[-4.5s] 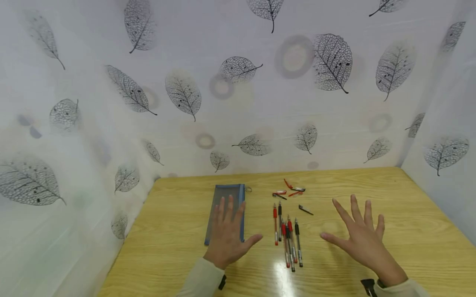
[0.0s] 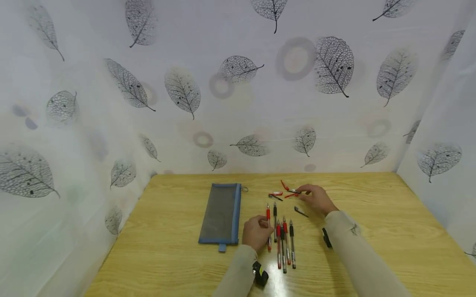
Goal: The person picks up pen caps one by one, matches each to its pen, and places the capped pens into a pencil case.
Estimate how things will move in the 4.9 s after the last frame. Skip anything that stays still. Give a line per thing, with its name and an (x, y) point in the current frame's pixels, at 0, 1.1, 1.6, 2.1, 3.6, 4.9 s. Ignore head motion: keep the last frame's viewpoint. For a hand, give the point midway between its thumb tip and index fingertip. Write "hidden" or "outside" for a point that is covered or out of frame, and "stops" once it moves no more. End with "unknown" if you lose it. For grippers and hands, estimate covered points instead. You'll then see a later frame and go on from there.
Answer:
red pen cap: (292, 196) (293, 198) (297, 199) (300, 197) (290, 195) (276, 203)
right hand: (297, 194) (296, 200) (297, 201) (297, 201) (291, 197) (280, 200)

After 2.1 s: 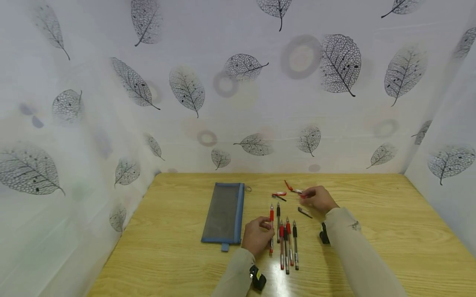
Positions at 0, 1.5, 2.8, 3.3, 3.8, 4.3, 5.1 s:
red pen cap: (303, 196) (293, 194) (279, 202) (277, 204) (277, 205) (277, 207) (277, 211)
left hand: (273, 226) (275, 226) (275, 229) (275, 229) (274, 229) (276, 231) (277, 235)
right hand: (301, 200) (295, 197) (283, 199) (281, 200) (279, 201) (277, 203) (277, 207)

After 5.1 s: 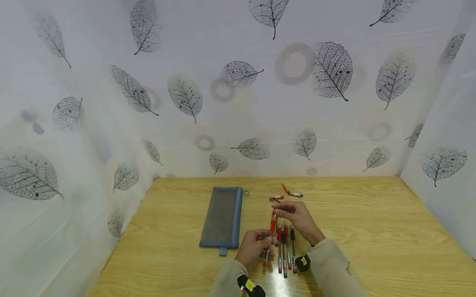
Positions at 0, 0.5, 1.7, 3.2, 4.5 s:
red gel pen: (271, 236) (270, 233) (259, 230) (254, 230) (252, 220)
red pen cap: (274, 214) (273, 212) (259, 211) (250, 212) (252, 212)
left hand: (275, 238) (272, 233) (261, 228) (257, 218) (273, 220)
right hand: (274, 210) (272, 207) (258, 205) (259, 202) (288, 190)

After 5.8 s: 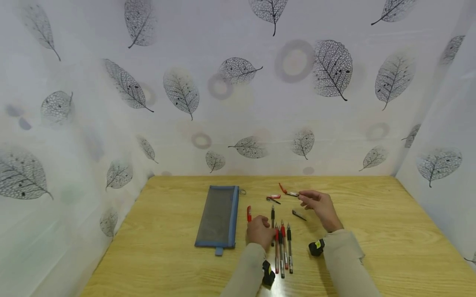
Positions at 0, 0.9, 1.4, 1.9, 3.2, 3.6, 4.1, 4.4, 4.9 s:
black gel pen: (273, 224) (271, 225) (270, 226) (269, 226) (269, 230) (266, 232) stops
black pen cap: (298, 214) (298, 214) (298, 214) (297, 214) (295, 208) (290, 202) (279, 202) (274, 205) (272, 208)
right hand: (300, 195) (300, 205) (297, 211) (297, 214) (298, 204) (294, 198) (285, 199) (280, 201) (274, 203)

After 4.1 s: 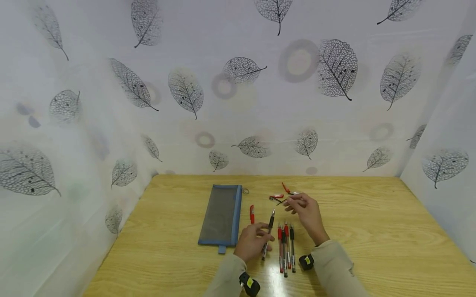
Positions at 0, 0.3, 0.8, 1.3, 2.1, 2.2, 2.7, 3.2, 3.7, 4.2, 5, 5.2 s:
black gel pen: (269, 233) (269, 233) (269, 232) (269, 230) (269, 233) (270, 233) (269, 232) (267, 230) (264, 229) (260, 228) (260, 224) (260, 224)
black pen cap: (283, 201) (277, 204) (275, 208) (274, 210) (273, 211) (273, 211) (270, 211) (268, 209) (264, 210) stops
left hand: (271, 231) (272, 232) (272, 230) (273, 229) (274, 231) (274, 231) (272, 231) (265, 225) (257, 219) (258, 219) (272, 230) (276, 233)
right hand: (288, 199) (283, 200) (278, 202) (275, 203) (274, 206) (273, 206) (270, 207) (267, 206) (263, 207) (263, 211) (269, 202) (276, 198)

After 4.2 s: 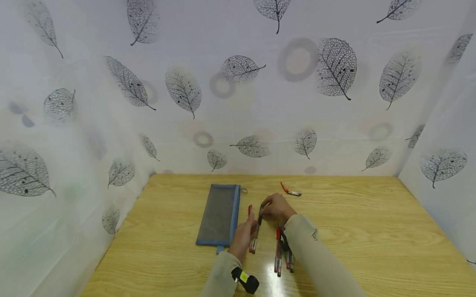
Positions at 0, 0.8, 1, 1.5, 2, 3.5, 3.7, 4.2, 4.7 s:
left hand: (256, 219) (271, 230) (274, 233) (278, 238) (277, 243) (275, 239) stops
right hand: (261, 211) (268, 202) (274, 198) (284, 195) (288, 196) (291, 198) (287, 196) (281, 195) (277, 196)

